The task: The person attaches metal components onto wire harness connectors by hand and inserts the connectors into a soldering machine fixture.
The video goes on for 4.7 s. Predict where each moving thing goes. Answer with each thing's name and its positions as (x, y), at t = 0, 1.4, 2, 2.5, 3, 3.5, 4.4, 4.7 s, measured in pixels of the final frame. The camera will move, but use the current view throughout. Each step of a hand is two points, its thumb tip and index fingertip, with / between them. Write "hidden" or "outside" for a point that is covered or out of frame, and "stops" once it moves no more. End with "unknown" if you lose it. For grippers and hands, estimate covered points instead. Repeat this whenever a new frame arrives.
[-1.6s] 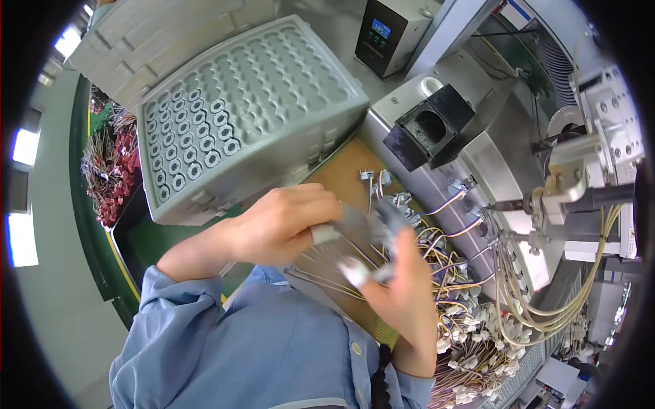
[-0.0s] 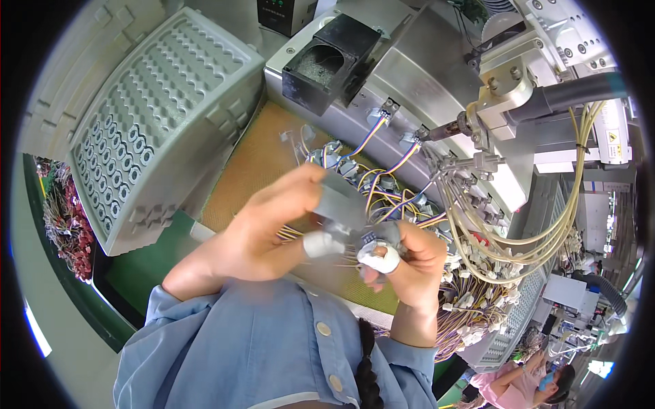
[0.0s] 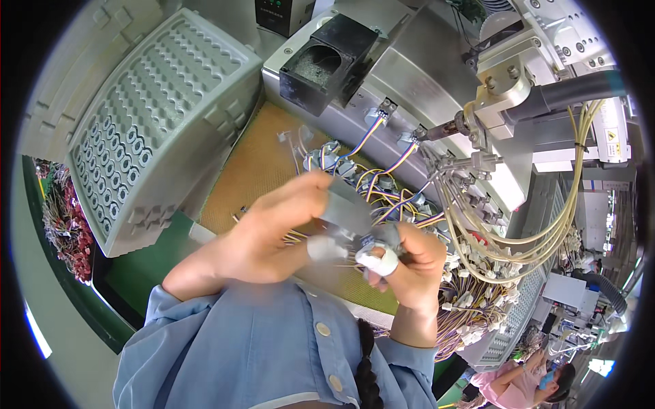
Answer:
round metal motor component: (343, 236) (459, 270) hidden hidden hidden hidden hidden hidden
yellow and purple wire harness: (372, 253) (442, 281) (442, 243) hidden hidden hidden hidden hidden
round metal motor component: hidden hidden hidden hidden (116, 141) (323, 198) (349, 227) (432, 270)
yellow and purple wire harness: hidden (378, 255) (317, 221) (295, 215) (348, 214) (346, 212) (362, 250) (378, 292)
left hand: (328, 245)/(341, 213) (328, 252)/(345, 248) (242, 176)/(238, 169) (206, 206)/(212, 174) (115, 151)/(110, 127) (306, 218)/(318, 184) (308, 218)/(332, 210) (245, 196)/(255, 183)
right hand: (365, 248)/(367, 251) (488, 264)/(471, 237) (480, 216)/(456, 206) (286, 228)/(285, 207) (313, 224)/(320, 216) (328, 215)/(340, 214) (346, 244)/(342, 227) (438, 281)/(419, 260)

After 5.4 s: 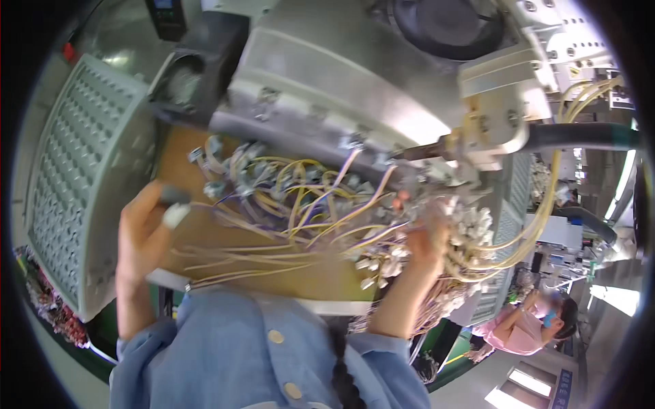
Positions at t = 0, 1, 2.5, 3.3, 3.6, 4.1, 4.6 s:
round metal motor component: hidden (124, 225) (211, 157) (261, 113) stops
yellow and purple wire harness: (261, 230) (263, 244) (221, 201) (258, 160) stops
yellow and purple wire harness: hidden hidden (233, 240) (193, 214) (212, 214) (227, 207) (244, 245)
left hand: (179, 215)/(180, 201) (134, 239)/(125, 201) (186, 239)/(189, 229) (155, 212)/(142, 196) (36, 198)/(30, 180) (32, 217)/(24, 201) (209, 246)/(204, 206)
right hand: (442, 206)/(434, 199) (248, 245)/(249, 241) (236, 154)/(217, 162) (197, 235)/(200, 188) (198, 237)/(207, 223) (213, 224)/(216, 202) (229, 253)/(245, 242)

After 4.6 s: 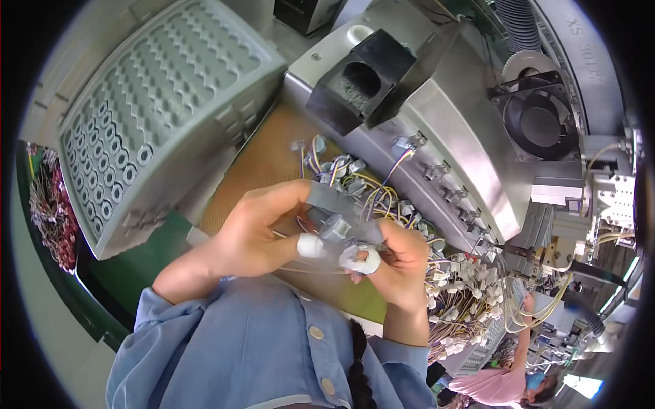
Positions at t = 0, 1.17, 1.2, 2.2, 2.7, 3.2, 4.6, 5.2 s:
round metal motor component: (336, 227) (351, 233) (368, 230) (429, 172) stops
yellow and purple wire harness: (358, 248) (349, 260) (362, 257) (403, 202) stops
round metal motor component: hidden hidden hidden hidden hidden hidden (356, 270) (399, 237)
yellow and purple wire harness: hidden hidden hidden (345, 250) (369, 241) (357, 235) (372, 277) (384, 259)
left hand: (323, 239)/(333, 202) (279, 231)/(294, 212) (265, 226)/(278, 209) (287, 217)/(296, 199) unknown
right hand: (338, 252)/(350, 246) (351, 254)/(346, 235) (374, 249)/(360, 230) (376, 245)/(394, 214) (347, 257)/(352, 251) (337, 252)/(342, 238) (357, 281)/(359, 279) (405, 251)/(383, 235)

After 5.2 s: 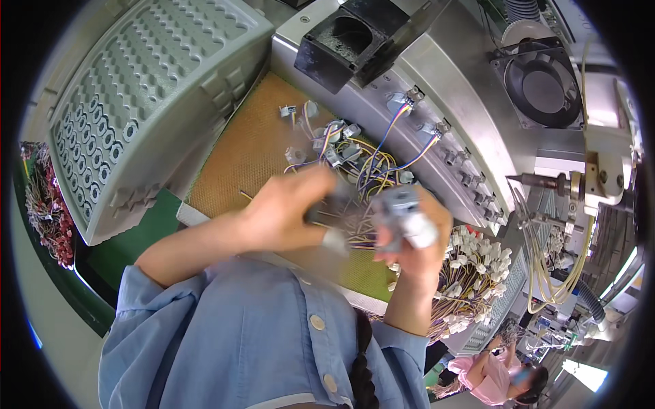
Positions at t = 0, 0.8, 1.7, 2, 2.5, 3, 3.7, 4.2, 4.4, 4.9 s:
round metal motor component: (399, 201) (439, 204) hidden hidden hidden hidden hidden hidden hidden hidden
yellow and purple wire harness: (384, 225) (401, 211) (417, 197) stops
round metal motor component: hidden hidden (101, 84) (333, 222) (348, 242) (365, 235) (456, 188) hidden hidden hidden
yellow and purple wire harness: hidden (311, 188) (375, 236) (364, 235) (370, 247) (369, 259) (418, 217) hidden hidden hidden
yellow and purple wire harness: hidden hidden hidden hidden hidden hidden (346, 224) (326, 223) (380, 229) (377, 243)
left hand: (330, 236)/(341, 212) (240, 139)/(241, 127) (104, 107)/(98, 78) (313, 231)/(331, 200) (302, 228)/(330, 220) (325, 223)/(344, 206) (272, 190)/(277, 178) (259, 207)/(264, 192) (96, 125)/(98, 100) (308, 233)/(328, 199)
right hand: (407, 216)/(382, 200) (459, 187)/(437, 178) (380, 221)/(369, 216) (339, 242)/(349, 233) (354, 256)/(360, 252) (367, 256)/(355, 234) (469, 197)/(444, 185) (324, 241)/(326, 220) (362, 246)/(358, 234) (369, 254)/(374, 250)

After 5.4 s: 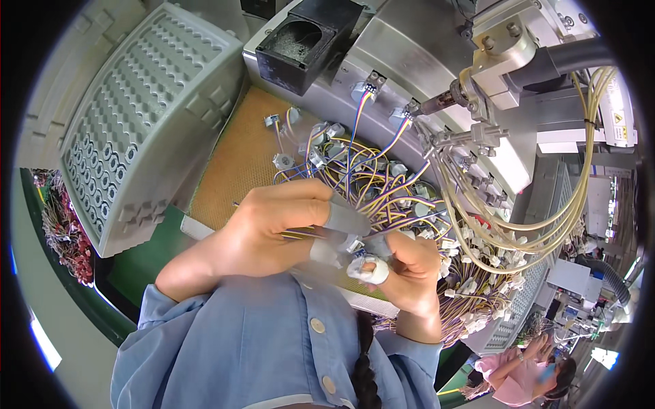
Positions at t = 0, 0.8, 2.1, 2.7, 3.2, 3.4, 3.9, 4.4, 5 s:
round metal motor component: (351, 244) (400, 256) hidden hidden hidden hidden hidden hidden hidden
yellow and purple wire harness: (368, 256) (392, 272) hidden hidden hidden hidden hidden hidden hidden
round metal motor component: hidden hidden (120, 155) (247, 183) (333, 232) (331, 238) (354, 254) (441, 264) hidden
yellow and purple wire harness: hidden hidden (300, 221) (325, 205) (350, 248) (351, 247) (365, 267) (409, 266) (438, 235)
yellow and purple wire harness: hidden hidden hidden hidden hidden hidden hidden (295, 246) (311, 208)
left hand: (315, 243)/(335, 227) (316, 246)/(332, 214) (110, 175)/(112, 143) (232, 211)/(236, 165) (304, 239)/(317, 210) (283, 232)/(301, 222) (311, 242)/(326, 234) (214, 215)/(227, 202) (235, 149)/(234, 136)
right hand: (349, 268)/(383, 271) (404, 273)/(389, 251) (297, 227)/(302, 214) (308, 218)/(312, 208) (332, 257)/(354, 251) (335, 260)/(349, 250) (349, 268)/(346, 255) (454, 279)/(434, 258) (489, 217)/(477, 205)

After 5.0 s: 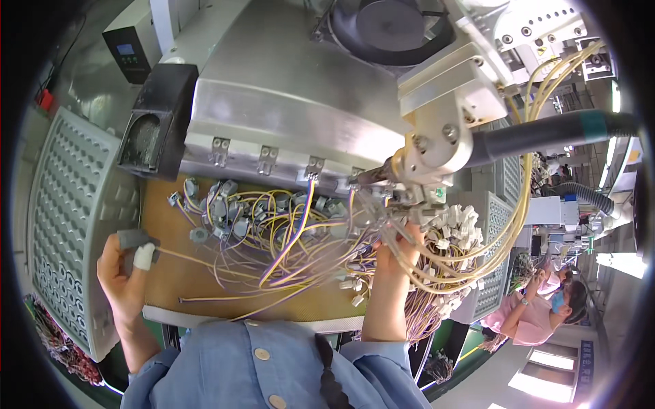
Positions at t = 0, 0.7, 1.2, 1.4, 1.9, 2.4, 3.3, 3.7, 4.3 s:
round metal motor component: hidden hidden hidden (53, 278) (199, 279) (195, 300) (230, 164) (222, 170) hidden
yellow and purple wire harness: (230, 271) (184, 299) (187, 282) (192, 277) (223, 287) (221, 299) (216, 218) (212, 233) hidden
left hand: (149, 244)/(143, 234) (124, 294)/(110, 281) (56, 289)/(48, 272) (54, 286)/(43, 269) (194, 298)/(185, 262) (179, 298)/(175, 282) (154, 270)/(151, 260) (142, 273)/(140, 256) (143, 264)/(134, 257)
right hand: (416, 210)/(400, 201) (185, 305)/(177, 284) (186, 296)/(183, 282) (188, 292)/(185, 279) (204, 299)/(215, 287) (207, 309)/(223, 301) (245, 161)/(221, 165) (235, 173)/(215, 179) (234, 198)/(221, 202)

